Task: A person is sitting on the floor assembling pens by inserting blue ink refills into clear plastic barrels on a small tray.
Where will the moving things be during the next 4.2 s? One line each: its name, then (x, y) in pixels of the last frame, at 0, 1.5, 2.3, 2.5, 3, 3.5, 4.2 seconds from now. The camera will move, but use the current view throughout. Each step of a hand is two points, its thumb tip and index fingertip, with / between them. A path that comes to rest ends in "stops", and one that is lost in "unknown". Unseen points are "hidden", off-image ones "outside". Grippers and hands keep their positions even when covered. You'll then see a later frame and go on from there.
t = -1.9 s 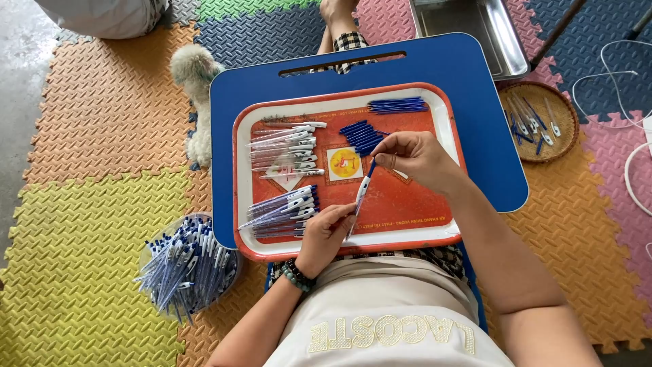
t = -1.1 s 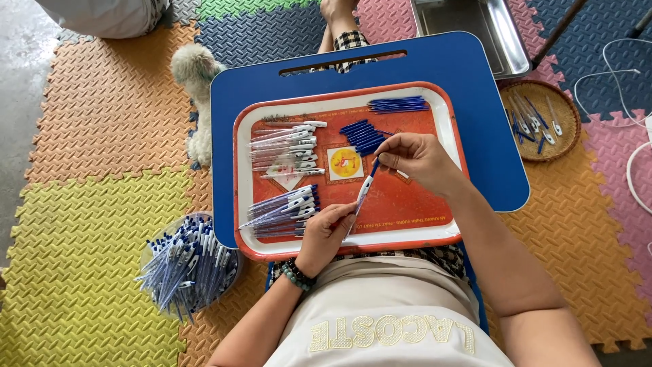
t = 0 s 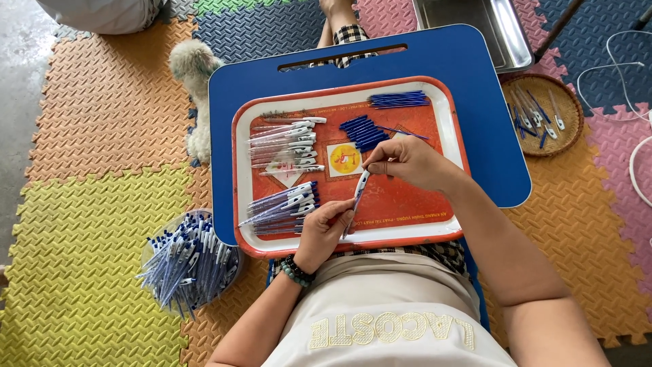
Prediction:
clear pen barrel with white clip: hidden (298, 160) (305, 158) (304, 143) (309, 133) (334, 161) (349, 193)
left hand: (350, 211)/(354, 199) (295, 173)/(297, 163) (309, 174)/(305, 163) (315, 160)/(308, 149) (318, 152)/(310, 138) (340, 179)/(333, 165) (352, 206)/(352, 189)
right hand: (370, 168)/(366, 170) (326, 116)/(325, 109) (331, 120)/(332, 114) (319, 139)/(324, 131) (323, 142)/(325, 137) (345, 123)/(349, 119) (408, 130)/(409, 122)

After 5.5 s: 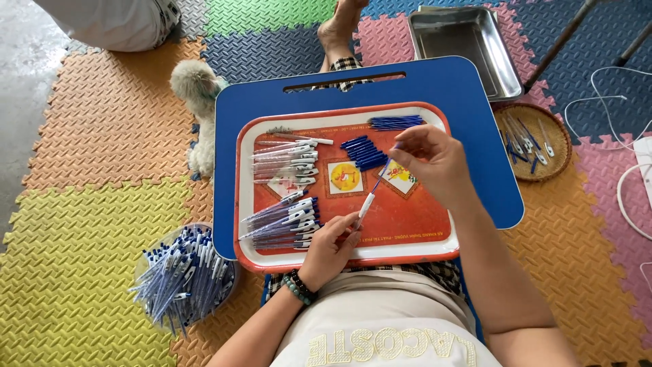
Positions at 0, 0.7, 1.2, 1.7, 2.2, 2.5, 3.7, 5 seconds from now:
clear pen barrel with white clip: (360, 217) (349, 206) (356, 206) (357, 208) (359, 210) (359, 211) (353, 204) hidden
short blue pen plunger: (374, 164) (372, 167) (376, 176) (377, 178) (370, 179) (370, 183) (362, 180) hidden
left hand: (357, 233)/(360, 211) (351, 227)/(349, 206) (355, 230)/(353, 206) (354, 230)/(355, 207) (355, 231)/(357, 209) (356, 231)/(359, 210) (349, 228)/(351, 210) (271, 184)/(279, 177)
right hand: (390, 157)/(395, 142) (380, 167)/(382, 163) (386, 176)/(383, 172) (388, 173)/(386, 169) (373, 173)/(374, 160) (367, 176)/(368, 166) (363, 177)/(359, 177) (340, 199)/(342, 196)

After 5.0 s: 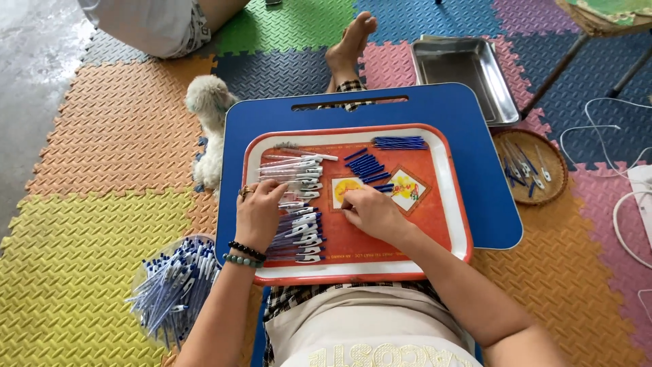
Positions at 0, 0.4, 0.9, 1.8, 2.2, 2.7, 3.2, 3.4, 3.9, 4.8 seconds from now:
clear pen barrel with white clip: hidden (293, 199) (356, 218) (360, 234) (353, 231) stops
thin blue ink refill: hidden hidden hidden hidden hidden hidden (394, 153) (395, 155) (380, 191) hidden
left hand: (276, 196)/(284, 190) (293, 201)/(289, 199) (352, 235)/(357, 219) (356, 243)/(361, 228) (353, 238)/(358, 223) stops
right hand: (344, 214)/(346, 211) (368, 206)/(360, 199) (365, 188)/(369, 175) (371, 210)/(370, 202) (387, 187)/(388, 179) (394, 176)/(394, 172) (410, 156)/(412, 153) (410, 159)/(410, 158) (403, 177)/(401, 180) (387, 190)/(389, 185)

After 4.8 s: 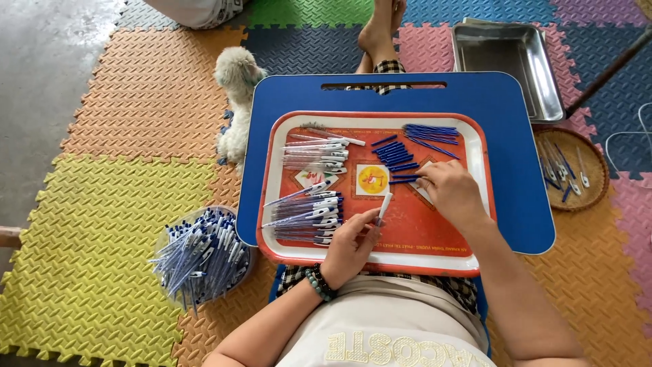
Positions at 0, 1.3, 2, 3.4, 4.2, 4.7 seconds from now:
short blue pen plunger: (403, 181) (408, 192) (406, 193) (398, 196) hidden hidden
left hand: (377, 228)/(382, 209) (376, 231)/(383, 211) (377, 232)/(386, 214) (375, 232)/(381, 215) (297, 190)/(311, 186) (351, 150)/(357, 140)
right hand: (416, 180)/(418, 175) (422, 190)/(418, 187) (409, 186)/(408, 179) (398, 191)/(395, 195) (351, 134)/(355, 130) (389, 135)/(383, 125)

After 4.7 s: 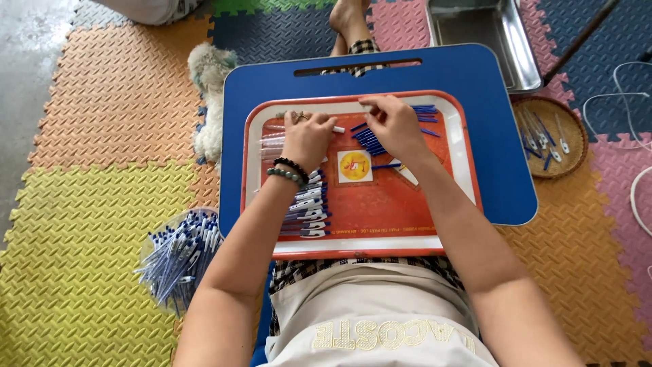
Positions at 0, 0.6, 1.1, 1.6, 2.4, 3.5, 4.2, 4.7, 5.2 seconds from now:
clear pen barrel with white clip: (319, 125) (302, 80) (370, 197) (365, 203) (362, 199) (362, 198) (363, 198) (366, 200) (371, 203)
thin blue ink refill: hidden hidden (419, 126) (419, 126) (412, 124) (409, 135) (404, 161) (403, 170) (403, 163)
left hand: (331, 133)/(336, 122) (305, 79)/(306, 71) (366, 189)/(365, 169) (362, 194)/(364, 178) (358, 211)/(360, 196) (359, 213)/(359, 197) (358, 212)/(360, 197) (360, 215)/(364, 197) (362, 217)/(367, 199)
right hand: (366, 115)/(360, 104) (423, 134)/(424, 121) (370, 162)/(372, 148) (371, 183)/(369, 173) (427, 139)/(430, 132) (428, 142)/(428, 140) (430, 156)/(428, 160) (434, 162)/(432, 164) (419, 135)/(425, 126)

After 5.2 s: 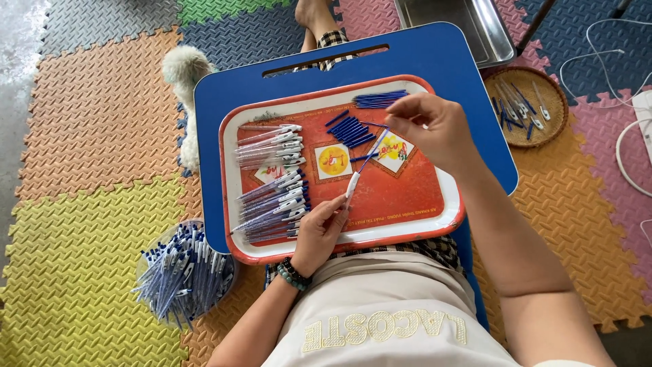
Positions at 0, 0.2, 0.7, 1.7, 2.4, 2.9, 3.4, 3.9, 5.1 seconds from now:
thin blue ink refill: (371, 154) (356, 159) hidden hidden hidden hidden hidden hidden hidden
short blue pen plunger: (365, 157) (365, 157) (363, 154) (360, 161) (361, 167) (359, 170) (356, 171) (354, 171) hidden
left hand: (344, 212)/(347, 193) (344, 212)/(346, 193) (338, 209)/(339, 192) (339, 209)/(340, 193) (343, 212)/(344, 196) (342, 213)/(342, 197) (343, 213)/(344, 199) (344, 213)/(344, 199) (266, 163)/(267, 158)
right hand: (385, 124)/(390, 114) (355, 144)/(353, 133) (372, 154)/(373, 151) (374, 154)/(370, 154) (363, 160)/(363, 151) (361, 162)/(357, 164) (356, 168)/(355, 169) (353, 167)/(354, 172) (311, 125)/(309, 120)

